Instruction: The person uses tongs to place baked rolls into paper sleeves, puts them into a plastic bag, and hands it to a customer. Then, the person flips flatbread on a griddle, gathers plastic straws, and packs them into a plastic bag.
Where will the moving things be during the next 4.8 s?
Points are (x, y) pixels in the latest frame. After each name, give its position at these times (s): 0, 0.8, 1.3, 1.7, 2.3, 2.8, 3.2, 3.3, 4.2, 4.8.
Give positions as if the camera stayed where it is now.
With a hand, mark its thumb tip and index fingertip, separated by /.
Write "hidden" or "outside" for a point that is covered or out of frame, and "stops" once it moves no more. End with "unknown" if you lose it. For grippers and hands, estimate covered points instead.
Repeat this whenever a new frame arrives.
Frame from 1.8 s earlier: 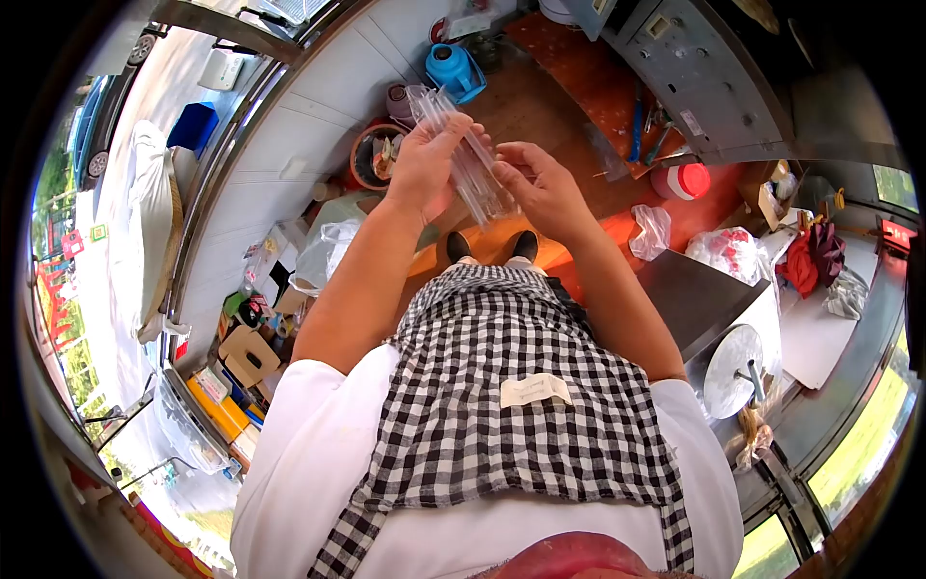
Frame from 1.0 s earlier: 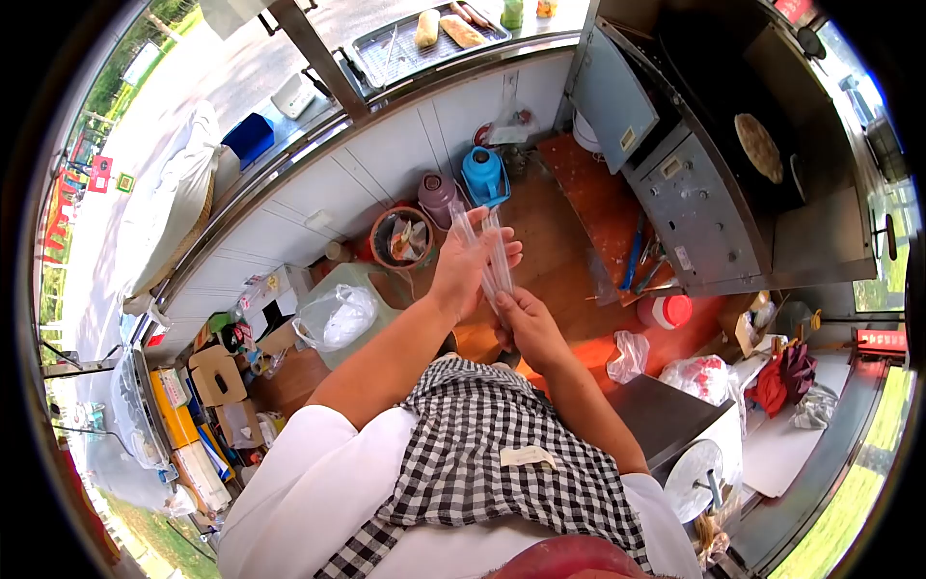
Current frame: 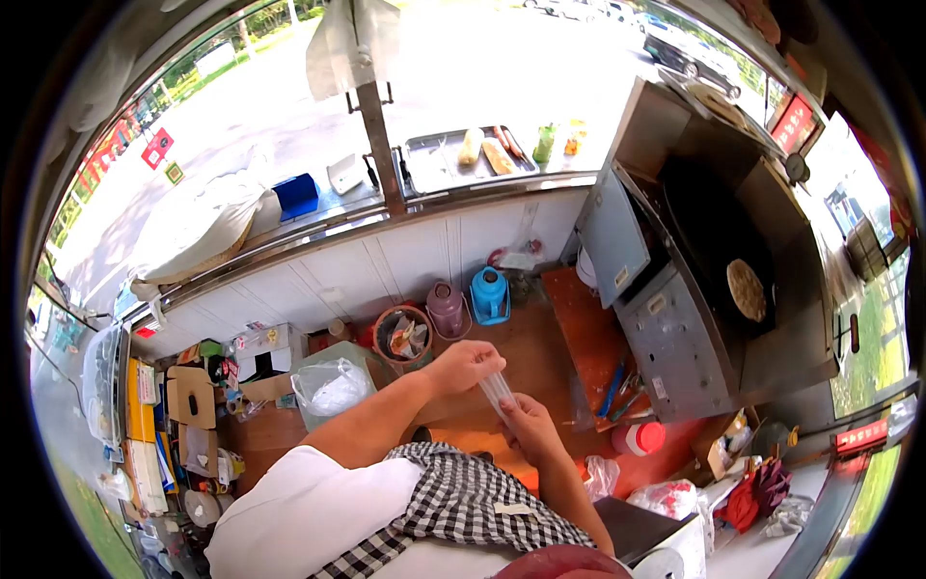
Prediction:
bunch of wrapped clear straws: (495, 388) (491, 393) (425, 360) (370, 335) (347, 334) (376, 350) (389, 366) (392, 369) (380, 352) (376, 341)
translucent plastic bag of straws: (333, 386) (333, 386) (333, 386) (333, 386) (333, 386) (333, 386) (333, 386) (333, 386) (336, 382) (355, 402)
left hand: (504, 364)/(496, 372) (478, 366)/(476, 375) (414, 330)/(413, 339) (360, 307)/(361, 315) (347, 318)/(365, 323) (380, 336)/(396, 341) (399, 357)/(409, 361) (403, 361)/(414, 364) (322, 380)/(321, 376) (332, 395)/(335, 395)
right hand: (507, 401)/(499, 412) (510, 387)/(502, 385) (440, 360)/(437, 359) (385, 345)/(383, 345) (366, 348)/(364, 358) (397, 366)/(395, 378) (409, 384)/(410, 396) (409, 390)/(411, 399) (378, 363)/(381, 371) (372, 351)/(375, 358)

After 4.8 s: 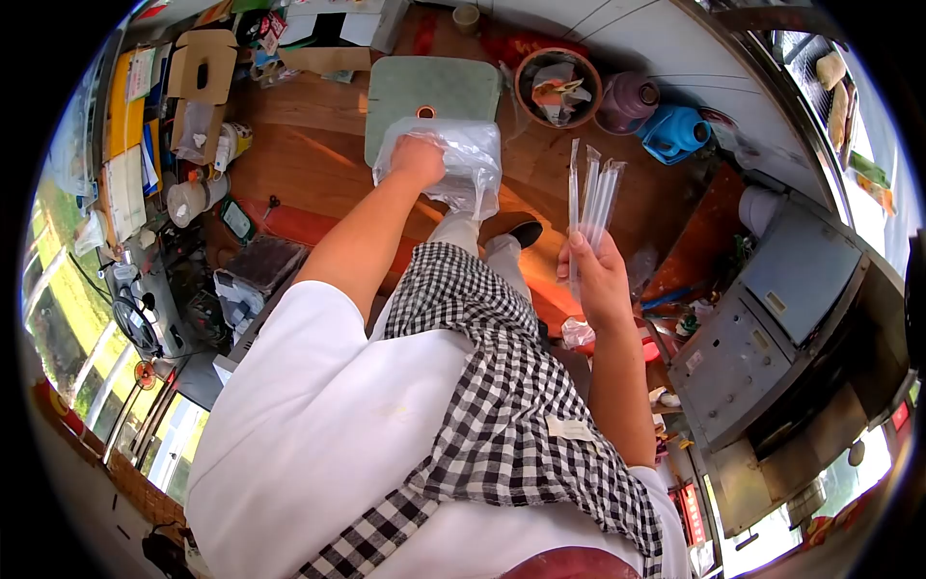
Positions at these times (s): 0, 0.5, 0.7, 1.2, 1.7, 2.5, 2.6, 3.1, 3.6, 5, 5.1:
bunch of wrapped clear straws: (590, 214) (581, 193) (587, 196) (572, 193) (546, 181) (511, 187) (509, 186) (499, 178) hidden hidden hidden
translucent plastic bag of straws: (451, 162) (454, 132) (456, 123) (477, 145) (478, 144) (485, 144) stops
left hand: (431, 161)/(432, 157) (436, 140)/(436, 138) (435, 141)/(438, 139) (458, 152)/(457, 138) (468, 148)/(455, 130) (467, 174)/(469, 164) (468, 172)/(470, 169) (465, 166)/(467, 153) (470, 187)/(470, 187) (469, 168)/(470, 168) (468, 167)/(470, 167)
right hand: (576, 233)/(567, 234) (569, 207)/(561, 211) (576, 210)/(568, 215) (562, 210)/(553, 214) (538, 203)/(530, 206) (514, 213)/(511, 217) (511, 214)/(507, 219) (497, 194)/(490, 201) (532, 183)/(530, 177) (516, 144)/(522, 127) (524, 145)/(526, 127)

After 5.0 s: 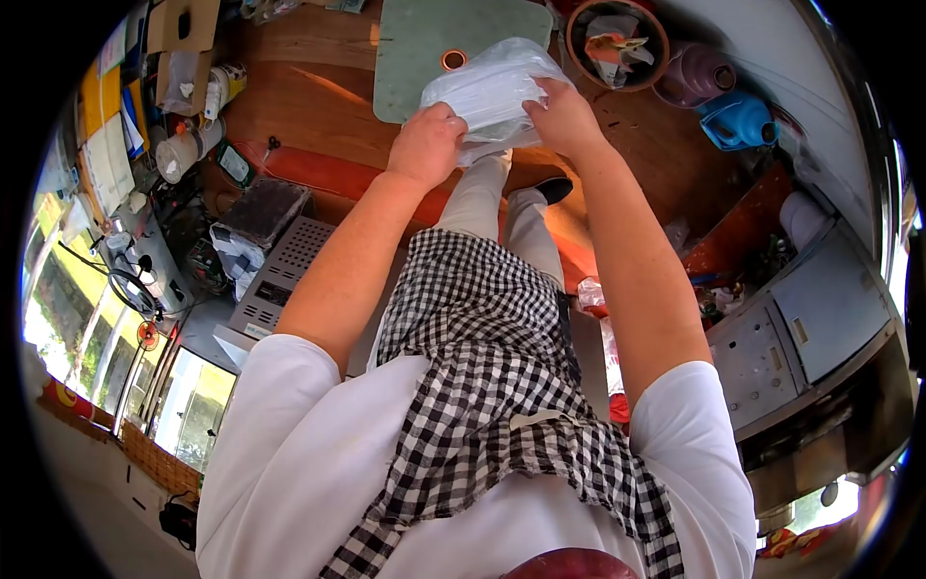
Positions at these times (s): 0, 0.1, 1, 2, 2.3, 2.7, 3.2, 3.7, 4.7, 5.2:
translucent plastic bag of straws: (492, 97) (493, 97) (497, 113) (689, 423) (674, 508) (645, 493) (837, 519) hidden hidden hidden
left hand: (457, 136)/(461, 134) (456, 135)/(460, 133) (423, 148)/(413, 143) outside outside outside unknown
right hand: (524, 107)/(536, 83) (536, 109)/(542, 84) (591, 108)/(587, 108) (732, 373)/(725, 355) (715, 430)/(726, 417) (686, 412)/(697, 393) (810, 467)/(815, 454) unknown

